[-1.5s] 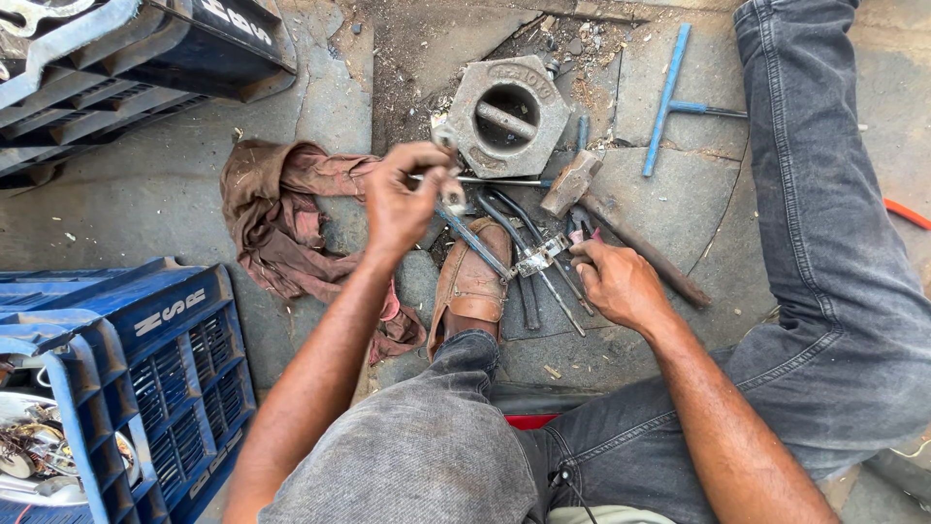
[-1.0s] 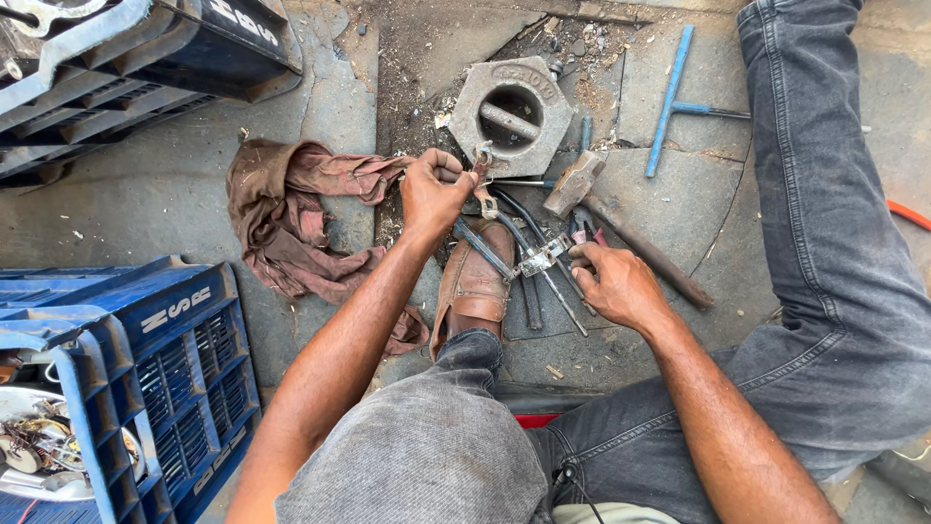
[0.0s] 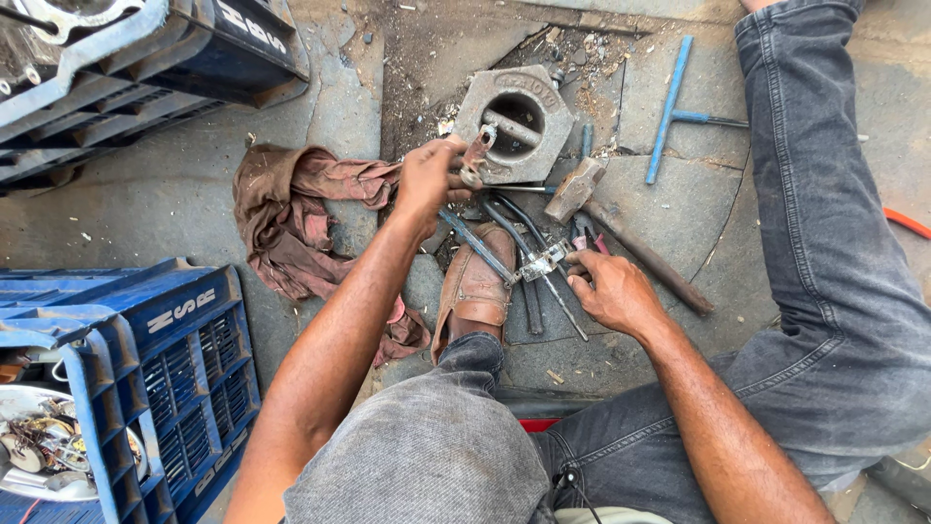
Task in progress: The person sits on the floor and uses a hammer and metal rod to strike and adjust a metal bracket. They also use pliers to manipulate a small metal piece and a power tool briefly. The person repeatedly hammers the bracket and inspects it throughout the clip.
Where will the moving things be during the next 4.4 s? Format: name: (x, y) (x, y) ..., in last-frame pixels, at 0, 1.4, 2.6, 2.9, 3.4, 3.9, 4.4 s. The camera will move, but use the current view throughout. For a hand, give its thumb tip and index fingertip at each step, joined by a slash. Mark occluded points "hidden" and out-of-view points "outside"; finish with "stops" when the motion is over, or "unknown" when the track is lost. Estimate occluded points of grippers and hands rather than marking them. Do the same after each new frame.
small rusty metal bracket: (477, 154) (458, 77) (430, 96) (447, 119) (481, 156) (482, 151) (468, 131)
left hand: (458, 145)/(469, 146) (459, 73)/(432, 58) (434, 102)/(423, 82) (459, 125)/(437, 106) (497, 185)/(478, 148) (463, 154)/(461, 139) (452, 136)/(444, 105)
right hand: (572, 278)/(572, 257) outside (577, 287)/(573, 268) (576, 286)/(573, 265) (573, 290)/(569, 266) stops

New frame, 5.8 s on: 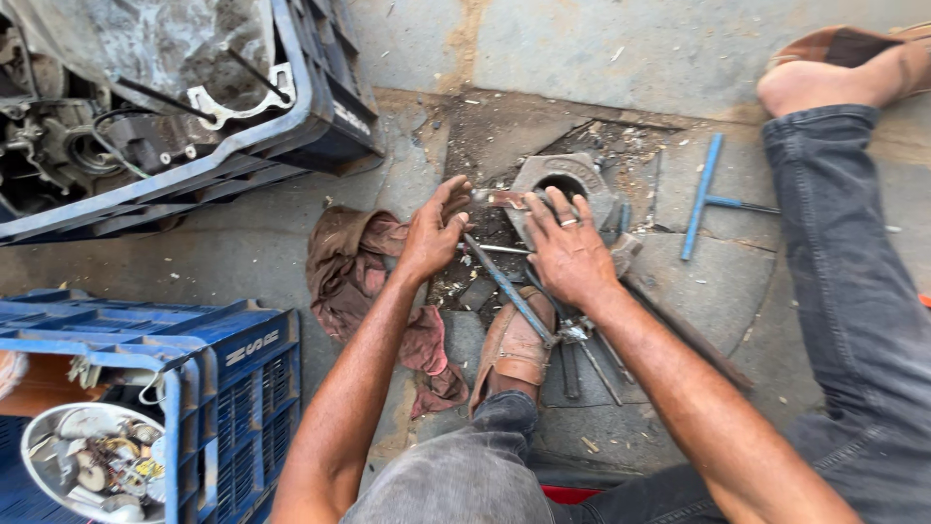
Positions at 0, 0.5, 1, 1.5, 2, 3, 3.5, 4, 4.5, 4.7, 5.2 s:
small rusty metal bracket: (498, 198) (514, 194) (512, 197) (510, 189) (498, 197) (502, 199) (505, 201) (507, 203) (519, 236) (518, 236) (501, 227)
pink-handled pliers: (627, 305) (627, 305) (627, 305) (627, 305) (627, 305) (627, 305) (622, 310) (638, 357) (548, 297) (538, 294) (514, 283)
left hand: (460, 215)/(461, 177) (419, 344)/(426, 308) (410, 379)/(368, 342) (385, 400)/(364, 381) (392, 359)/(380, 344) (479, 213)/(475, 181) (483, 214)/(480, 190) (488, 221)/(481, 197) (502, 263)/(492, 238) (503, 265)/(492, 239) (529, 298)/(517, 292)
right hand: (532, 258)/(530, 213) (537, 261)/(537, 211) (536, 268)/(534, 211) (536, 263)/(531, 207) (530, 264)/(523, 214) (647, 313)/(658, 307) (613, 343)/(644, 322) (632, 393)/(630, 362) (551, 353)/(557, 333) (540, 341)/(552, 326) (513, 328)/(518, 320)

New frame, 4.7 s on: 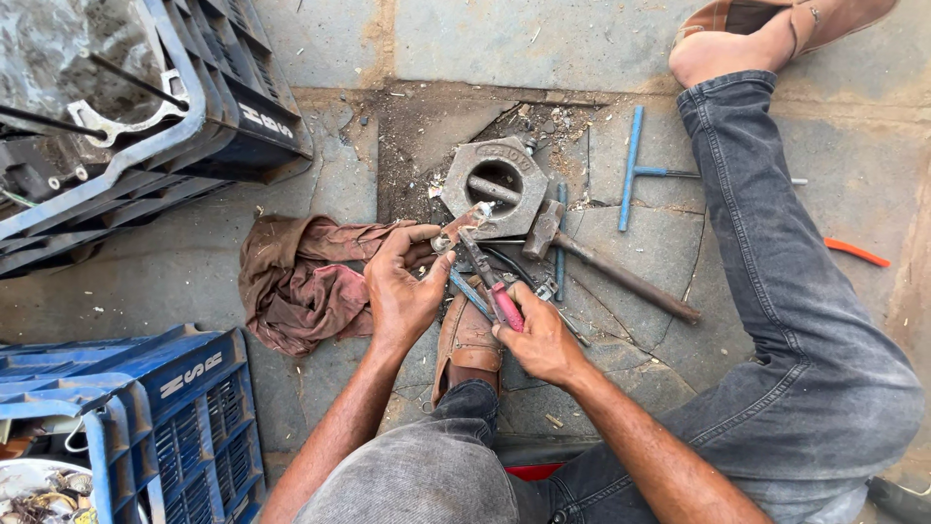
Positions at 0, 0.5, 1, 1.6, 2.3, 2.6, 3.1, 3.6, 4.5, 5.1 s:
small rusty metal bracket: (463, 226) (447, 220) (412, 199) (421, 191) (408, 195) (407, 197) (413, 181) (440, 163) (441, 148) (441, 150)
pink-handled pliers: (489, 281) (465, 273) (425, 248) (423, 246) (415, 252) (414, 253) (417, 239) (428, 218) (420, 201) (422, 202)
heavy hammer with metal handle: (592, 259) (592, 259) (592, 259) (592, 259) (592, 259) (592, 259) (592, 259) (592, 259) (599, 264) (503, 163)
metal puller tool with blue rod: (538, 293) (538, 293) (538, 293) (538, 293) (530, 303) (518, 298) (526, 317) (533, 322) (542, 340) (542, 340)
left hand: (450, 256)/(435, 231) (481, 286)/(470, 282) (440, 257)/(427, 248) (437, 269)/(437, 264) (429, 276)/(427, 263) (429, 277)/(428, 264) (425, 268)/(420, 256) (430, 246)/(419, 232) (418, 229)/(414, 217) (420, 228)/(421, 215)
right hand: (497, 327)/(508, 311) (471, 318)/(475, 310) (456, 352)/(463, 303) (576, 295)/(589, 287) (484, 322)/(491, 289) (497, 304)/(507, 286) (510, 329)/(526, 313) (508, 328)/(535, 321) (627, 292)/(650, 288) (551, 218)/(546, 243)

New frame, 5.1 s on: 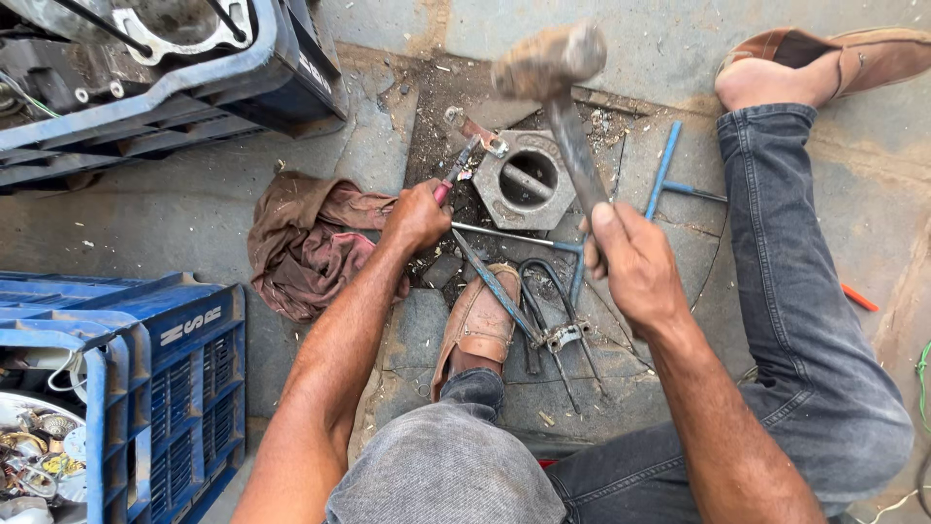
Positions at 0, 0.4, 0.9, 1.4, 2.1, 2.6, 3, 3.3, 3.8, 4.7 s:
small rusty metal bracket: (474, 131) (471, 128) (472, 130) (472, 131) (460, 137) (461, 157) (513, 201) (509, 200) (522, 200) (511, 192)
pink-handled pliers: (448, 182) (454, 187) (449, 192) (452, 191) (440, 194) (441, 221) (468, 253) (470, 257) stops
heavy hammer with metal handle: (579, 153) (537, 170) (528, 163) (540, 171) (605, 235) (568, 231) (556, 185) stops
left hand: (441, 208)/(442, 195) (445, 207)/(448, 190) (440, 216)/(443, 201) (441, 211)/(443, 195) (442, 224)/(434, 220) (449, 251)/(437, 252) (460, 291)/(461, 286) (465, 292)/(463, 276) (468, 297)/(473, 277) (469, 300)/(473, 251)
right hand: (601, 217)/(586, 241) (568, 192)/(585, 217) (563, 179)/(590, 196) (576, 192)/(597, 211) (599, 265)/(597, 291) (574, 264)/(596, 247) (550, 225)/(531, 212) (543, 214)/(536, 205) (543, 217)/(538, 211) (553, 205)/(551, 203)

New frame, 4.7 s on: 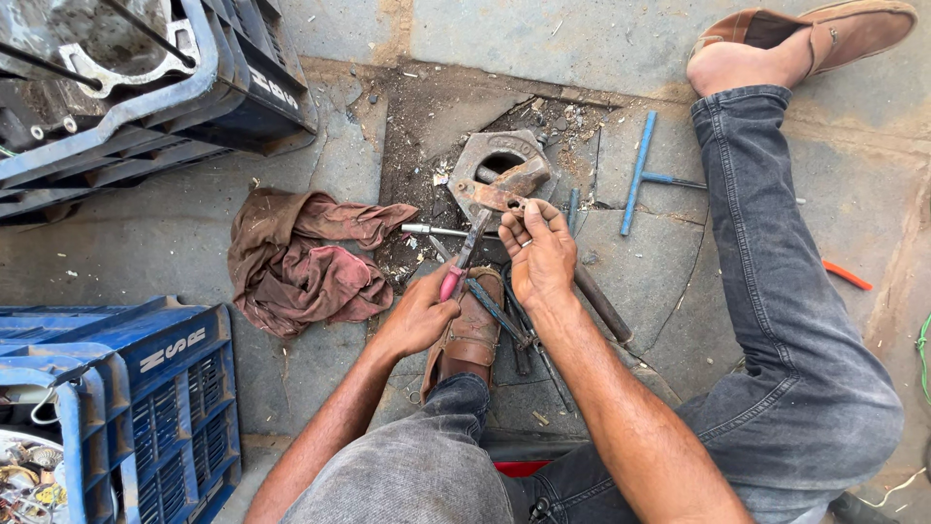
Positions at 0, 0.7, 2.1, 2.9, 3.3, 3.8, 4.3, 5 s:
small rusty metal bracket: (490, 196) (441, 166) (468, 147) (477, 169) (463, 174) (448, 164) (494, 214) (439, 184)
pink-handled pliers: (460, 266) (422, 215) (436, 184) (436, 233) (427, 243) (409, 227) (448, 265) (406, 233)
heavy hammer with metal handle: (560, 240) (548, 226) (541, 195) (593, 229) (603, 233) (594, 225) stops
left hand: (453, 307)/(457, 257) (427, 235)/(425, 229) (440, 202)/(433, 192) (446, 241)/(451, 250) (437, 256)/(445, 256) (422, 239)/(425, 235) (454, 284)/(459, 284) (414, 244)/(409, 236)
right hand: (533, 207)/(531, 205) (540, 229)/(546, 219) (551, 252)/(563, 208) (577, 260)/(578, 261) (588, 258)/(595, 264) (582, 254)/(598, 240) (494, 226)/(502, 205) (447, 194)/(451, 186)

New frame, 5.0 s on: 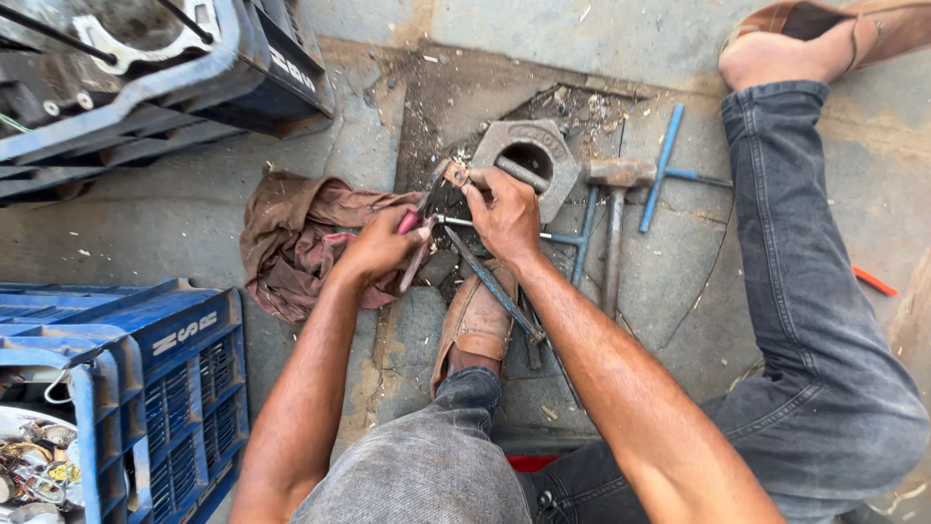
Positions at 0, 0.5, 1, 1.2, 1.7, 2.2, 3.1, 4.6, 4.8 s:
small rusty metal bracket: (457, 173) (463, 169) (464, 164) (469, 158) (467, 156) (493, 173) (530, 160) (496, 165) (500, 162)
pink-handled pliers: (420, 223) (431, 220) (422, 217) (428, 220) (426, 221) (444, 227) stops
left hand: (428, 234)/(423, 226) (437, 237)/(435, 221) (421, 239)/(421, 223) (432, 247)/(437, 231) (426, 259)/(434, 212) (434, 255)/(449, 209) (436, 270)/(450, 217) (435, 269)/(443, 221) (435, 268)/(442, 219)
right hand: (466, 184)/(470, 176) (475, 184)/(475, 177) (476, 176)/(477, 171) (480, 171)/(481, 167) (479, 171)/(480, 162) (499, 189)/(509, 184) (525, 166)/(529, 165) (505, 170)/(503, 167) (510, 165)/(504, 162)

